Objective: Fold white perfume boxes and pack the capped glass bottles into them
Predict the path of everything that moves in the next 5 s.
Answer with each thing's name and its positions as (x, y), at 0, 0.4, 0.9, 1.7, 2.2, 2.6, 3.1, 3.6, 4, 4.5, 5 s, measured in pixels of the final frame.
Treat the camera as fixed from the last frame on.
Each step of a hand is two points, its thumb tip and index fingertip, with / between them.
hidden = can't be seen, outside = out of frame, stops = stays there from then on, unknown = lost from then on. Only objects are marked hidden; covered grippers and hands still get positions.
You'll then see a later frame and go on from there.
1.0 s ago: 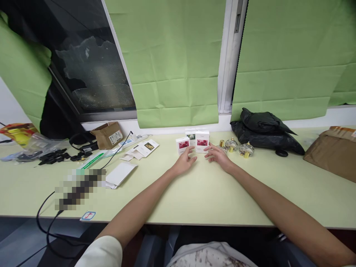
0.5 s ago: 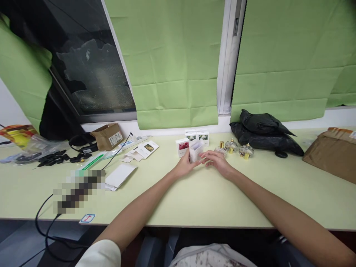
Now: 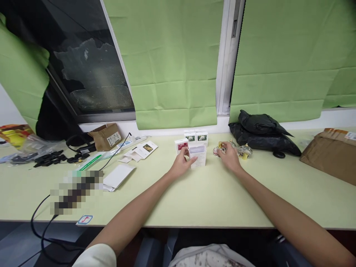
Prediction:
white perfume box with pink picture: (197, 155) (198, 156) (197, 155) (197, 155) (197, 155) (198, 156) (196, 156) (196, 156) (202, 159) (203, 160) (204, 163)
glass bottle with gold cap: (219, 150) (214, 154) (212, 155) (210, 156) (211, 156) (212, 157) (210, 155) (208, 152) (205, 152) stops
left hand: (197, 157)/(192, 152) (195, 156)/(189, 147) (194, 156)/(189, 147) (194, 156)/(189, 147) (194, 156)/(190, 148) (194, 156)/(190, 148) (193, 155)/(189, 147) (194, 156)/(190, 145) (200, 162)/(197, 150) (204, 162)/(202, 154) (205, 162)/(204, 155)
right hand: (218, 149)/(222, 142) (212, 152)/(214, 149) (213, 155)/(210, 149) (210, 156)/(210, 150) (210, 156)/(211, 148) (210, 156)/(212, 147) (210, 156)/(209, 149) (212, 153)/(214, 141) (209, 156)/(210, 143) (207, 157)/(205, 143) (207, 155)/(204, 143)

